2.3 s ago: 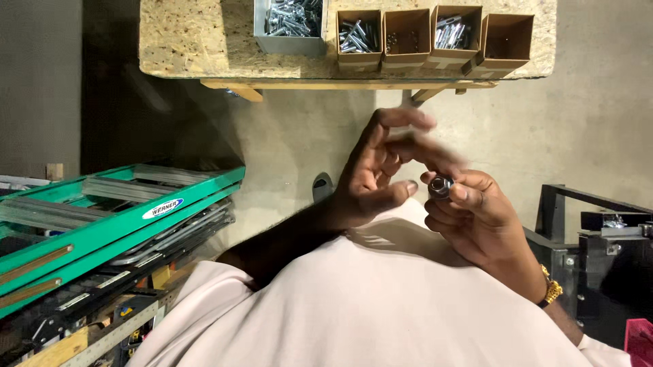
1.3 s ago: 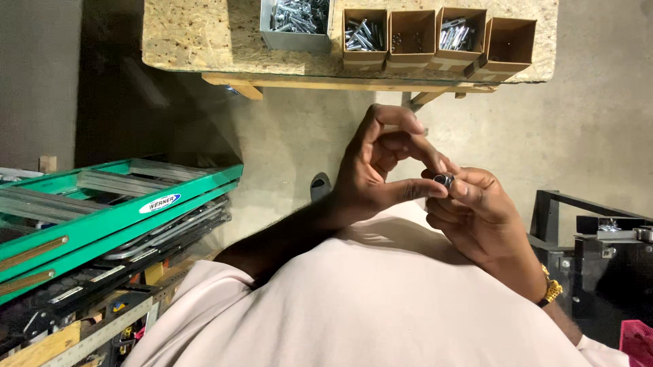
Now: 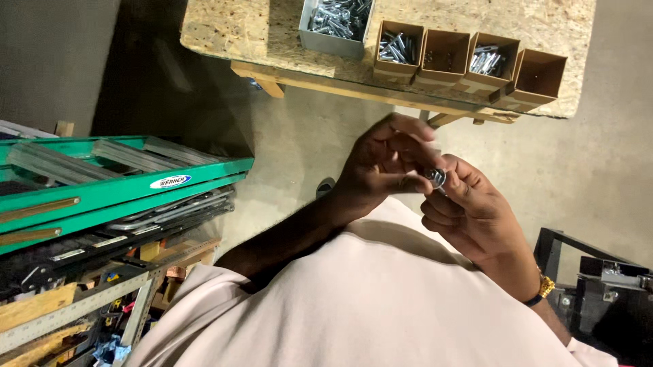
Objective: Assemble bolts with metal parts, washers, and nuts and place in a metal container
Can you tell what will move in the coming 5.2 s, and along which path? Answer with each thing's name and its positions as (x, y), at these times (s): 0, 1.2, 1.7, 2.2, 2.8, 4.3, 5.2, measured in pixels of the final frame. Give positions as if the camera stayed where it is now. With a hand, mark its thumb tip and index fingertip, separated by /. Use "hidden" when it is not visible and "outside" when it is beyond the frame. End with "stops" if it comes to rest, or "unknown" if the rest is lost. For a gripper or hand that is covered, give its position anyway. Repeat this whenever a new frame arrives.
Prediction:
bolt assembly with sleeve, washer and nut: (436, 178) (385, 103) hidden hidden hidden hidden hidden
long steel bolt: hidden hidden hidden hidden (451, 84) (585, 246) (483, 197)
left hand: (431, 191)/(435, 136) (369, 98)/(370, 89) (347, 14)/(342, 1) (390, 52)/(399, 50) (450, 83)/(464, 71) (478, 50)/(479, 47) (484, 199)/(490, 187)
right hand: (449, 173)/(443, 184) (404, 149)/(420, 114) (491, 183)/(478, 178) (524, 195)/(506, 193) (520, 188)/(515, 175) (596, 253)/(585, 267) (503, 189)/(480, 192)

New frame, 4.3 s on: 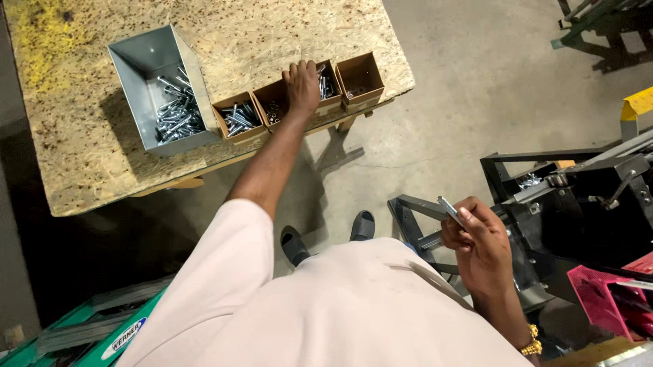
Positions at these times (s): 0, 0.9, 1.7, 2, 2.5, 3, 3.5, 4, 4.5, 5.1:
long steel bolt: (451, 211) (345, 224) (460, 237) (504, 231) (510, 208) (394, 192) (358, 221) (413, 256) (444, 244) (460, 229)
shiny metal sleeve: hidden (308, 242) (460, 240) (505, 234) (511, 212) hidden hidden hidden hidden hidden
flat steel washer: hidden hidden hidden hidden hidden (385, 190) (358, 220) (414, 255) (445, 243) (462, 228)
left hand: (315, 72)/(314, 69) (320, 248)/(316, 237) (356, 82)/(359, 87) (353, 83)/(356, 84) (370, 82)/(375, 83) (374, 207)/(384, 196) (289, 230)/(289, 206) (289, 103)/(291, 99) stops
right hand: (460, 213)/(461, 228) (351, 213)/(343, 219) (470, 232)/(449, 246) (523, 234)/(494, 243) (525, 204)/(503, 218) (405, 181)/(391, 199) (365, 213)/(352, 233) (412, 259)/(405, 265) (449, 239)/(431, 254) (467, 229)/(448, 239)

